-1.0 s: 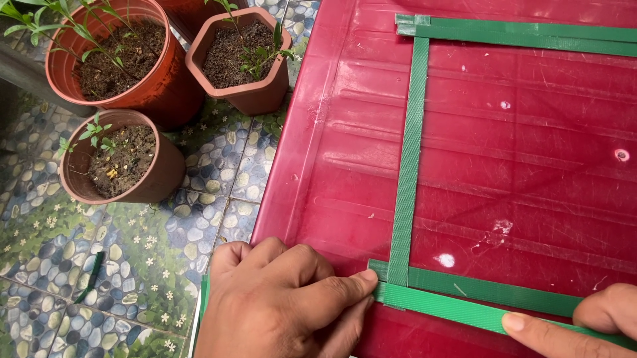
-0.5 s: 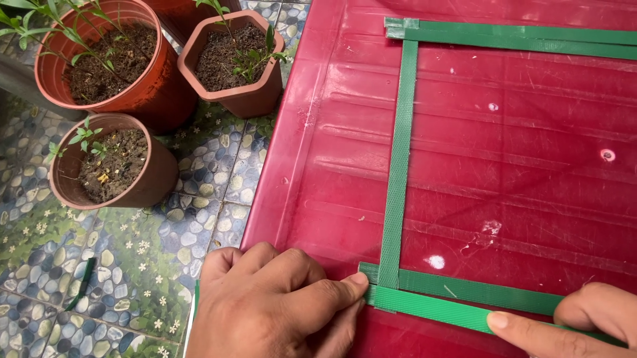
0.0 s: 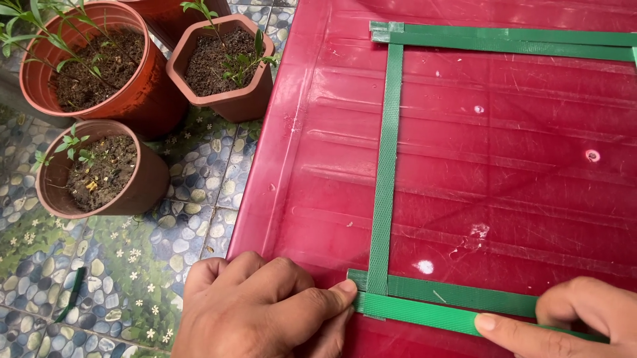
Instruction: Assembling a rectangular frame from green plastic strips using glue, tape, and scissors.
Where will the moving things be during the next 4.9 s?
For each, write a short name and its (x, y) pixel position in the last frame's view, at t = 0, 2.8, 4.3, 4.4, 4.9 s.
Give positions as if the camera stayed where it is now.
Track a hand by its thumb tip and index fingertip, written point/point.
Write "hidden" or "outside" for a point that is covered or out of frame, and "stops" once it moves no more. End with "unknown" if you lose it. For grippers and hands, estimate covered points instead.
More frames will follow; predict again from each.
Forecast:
left hand: (351, 291)/(339, 305) (282, 297)/(297, 275) unknown
right hand: (483, 324)/(558, 351) outside outside outside outside

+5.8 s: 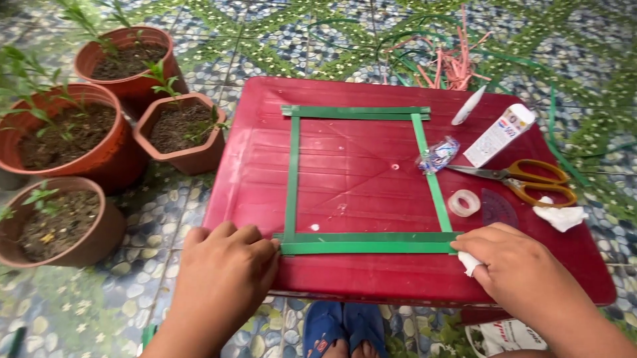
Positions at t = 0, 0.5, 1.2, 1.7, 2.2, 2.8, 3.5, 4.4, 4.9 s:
left hand: (276, 247)/(264, 267) (278, 245)/(266, 261) (277, 247)/(267, 260) (278, 254)/(264, 264) (277, 240)/(262, 266) (281, 247)/(266, 244) (279, 244)/(266, 235) (278, 248)/(266, 244) (285, 253)/(263, 241)
right hand: (478, 264)/(455, 244) (488, 261)/(458, 248) (493, 269)/(461, 248) (494, 273)/(458, 250) (494, 269)/(462, 248) (493, 264)/(462, 249) (342, 280)/(309, 243) (327, 272)/(302, 251) (328, 273)/(302, 251)

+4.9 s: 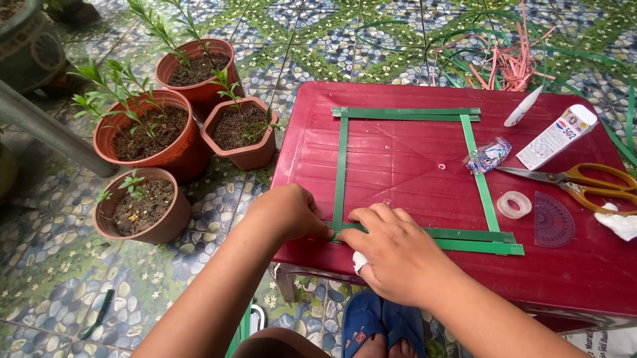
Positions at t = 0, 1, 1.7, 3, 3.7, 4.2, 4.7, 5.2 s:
scissors with golden-yellow handles: (569, 182) (569, 182) (562, 182) (450, 193) (372, 203) (364, 209) (357, 209) (348, 202)
left hand: (330, 238)/(312, 227) (323, 238)/(319, 229) (325, 239)/(322, 227) (325, 241)/(319, 232) (332, 237)/(327, 225) (334, 239)/(327, 227) (325, 235)/(323, 227) (318, 233)/(319, 225)
right hand: (369, 260)/(345, 238) (378, 258)/(354, 234) (614, 191)/(596, 174) (429, 244)/(410, 216) (348, 231)/(350, 216) (343, 233)/(345, 218) (343, 233)/(342, 219) (335, 229)/(335, 221)

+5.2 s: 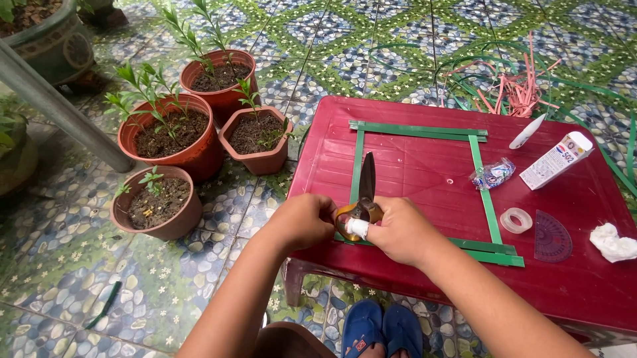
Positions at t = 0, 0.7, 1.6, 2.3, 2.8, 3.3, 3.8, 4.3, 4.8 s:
scissors with golden-yellow handles: (363, 206) (361, 202) (361, 205) (364, 204) (365, 204) (359, 192) (316, 172) (306, 170) (315, 171)
left hand: (335, 232)/(335, 226) (396, 163)/(400, 186) (384, 155)/(354, 184) (388, 157)/(358, 188) (393, 159)/(362, 188) (370, 151)/(360, 191) (293, 124)/(293, 164) (278, 125)/(282, 162) (288, 127)/(286, 163)
right hand: (351, 230)/(351, 223) (354, 229)/(351, 224) (367, 244)/(362, 238) (363, 237)/(355, 231) (361, 236)/(351, 229) (410, 235)/(410, 197) (395, 238)/(391, 214) (401, 254)/(397, 233) (547, 278)/(541, 252)

